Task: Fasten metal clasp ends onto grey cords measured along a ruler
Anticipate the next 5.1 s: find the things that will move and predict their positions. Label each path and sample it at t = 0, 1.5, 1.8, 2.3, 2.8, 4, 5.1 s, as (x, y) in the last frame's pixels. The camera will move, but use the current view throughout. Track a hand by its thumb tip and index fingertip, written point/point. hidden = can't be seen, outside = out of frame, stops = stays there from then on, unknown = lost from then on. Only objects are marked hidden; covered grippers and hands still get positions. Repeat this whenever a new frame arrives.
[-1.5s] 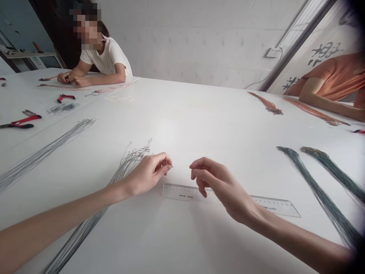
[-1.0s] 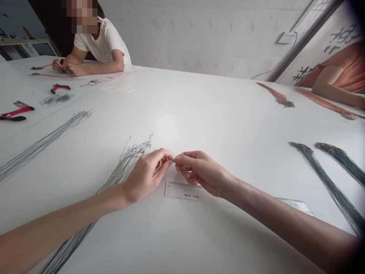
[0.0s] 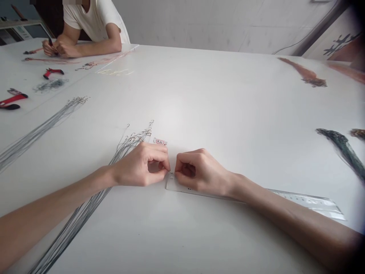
left hand: (163, 168)/(165, 177) (164, 178)/(158, 185) (164, 177)/(158, 186) (165, 177)/(161, 185) (169, 186)/(160, 185) (171, 187)/(161, 184) (170, 170)/(169, 173)

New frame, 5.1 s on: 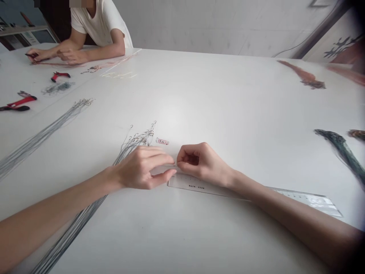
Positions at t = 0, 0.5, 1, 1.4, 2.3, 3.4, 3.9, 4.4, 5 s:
grey cord with metal clasp: (176, 166) (180, 169) (181, 172) (182, 173) (182, 173) (181, 172) (181, 169) (180, 171) (182, 176)
left hand: (173, 167)/(172, 170) (173, 166)/(178, 178) (173, 168)/(177, 179) (175, 169)/(178, 180) (175, 169)/(178, 182) (175, 168)/(177, 178) (175, 167)/(176, 175) (175, 168)/(176, 176) (176, 171)/(177, 185)
right hand: (182, 166)/(185, 169) (185, 165)/(197, 168) (187, 171)/(199, 175) (187, 173)/(198, 175) (188, 174)/(199, 176) (187, 175)/(193, 172) (187, 173)/(189, 166) (186, 171)/(189, 169) (188, 174)/(200, 176)

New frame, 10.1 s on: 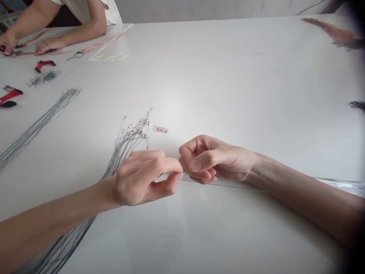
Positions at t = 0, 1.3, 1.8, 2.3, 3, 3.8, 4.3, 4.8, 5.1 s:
grey cord with metal clasp: (183, 172) (183, 172) (184, 172) (184, 172) (184, 172) (184, 171) (184, 171) (183, 167) (181, 163)
left hand: (177, 166)/(177, 181) (179, 169)/(175, 182) (178, 169)/(177, 184) (179, 169)/(176, 182) (181, 170)/(177, 182) (179, 168)/(177, 181) (177, 167)/(178, 181) (174, 163)/(177, 176) (175, 160)/(174, 170)
right hand: (191, 170)/(207, 170) (190, 170)/(207, 170) (190, 170)/(206, 170) (190, 170)/(207, 170) (190, 170)/(205, 170) (190, 168)/(203, 171) (190, 168)/(203, 170) (188, 163)/(201, 168) (185, 161)/(200, 166)

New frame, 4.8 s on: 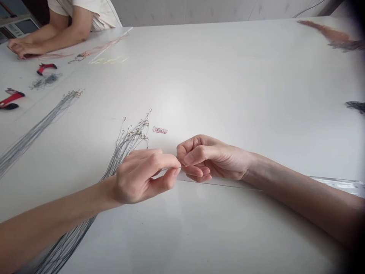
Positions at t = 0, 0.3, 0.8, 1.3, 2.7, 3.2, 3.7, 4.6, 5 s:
grey cord with metal clasp: (181, 167) (180, 163) (178, 160) (177, 153) hidden outside hidden hidden hidden
left hand: (173, 163)/(176, 175) (174, 160)/(173, 170) (174, 158)/(175, 165) (174, 154)/(176, 160) unknown
right hand: (187, 163)/(199, 168) (184, 160)/(198, 165) (180, 158)/(193, 165) (175, 147)/(185, 157) unknown

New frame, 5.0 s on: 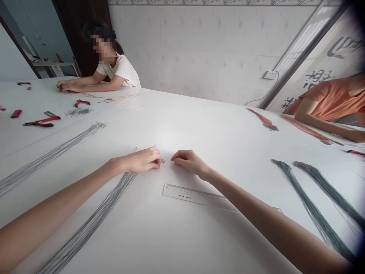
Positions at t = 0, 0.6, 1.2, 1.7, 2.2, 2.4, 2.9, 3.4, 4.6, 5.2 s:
grey cord with metal clasp: hidden (167, 160) (163, 157) (175, 139) (170, 159) (173, 160) (189, 118) (203, 109) (126, 244) (122, 244)
left hand: (158, 165)/(156, 170) (166, 159)/(166, 164) (151, 163)/(150, 165) (152, 155)/(151, 157) (157, 149)/(159, 150) (169, 159)/(178, 152) (157, 134)/(157, 133) (145, 118)/(143, 117) (170, 156)/(173, 156) (169, 159)/(167, 161)
right hand: (175, 161)/(172, 163) (169, 162)/(171, 167) (175, 155)/(177, 161) (209, 127)/(213, 133) (186, 148)/(188, 151) (183, 147)/(184, 152) (254, 108)/(260, 113) (281, 107)/(289, 111) (172, 158)/(174, 162) (173, 159)/(173, 162)

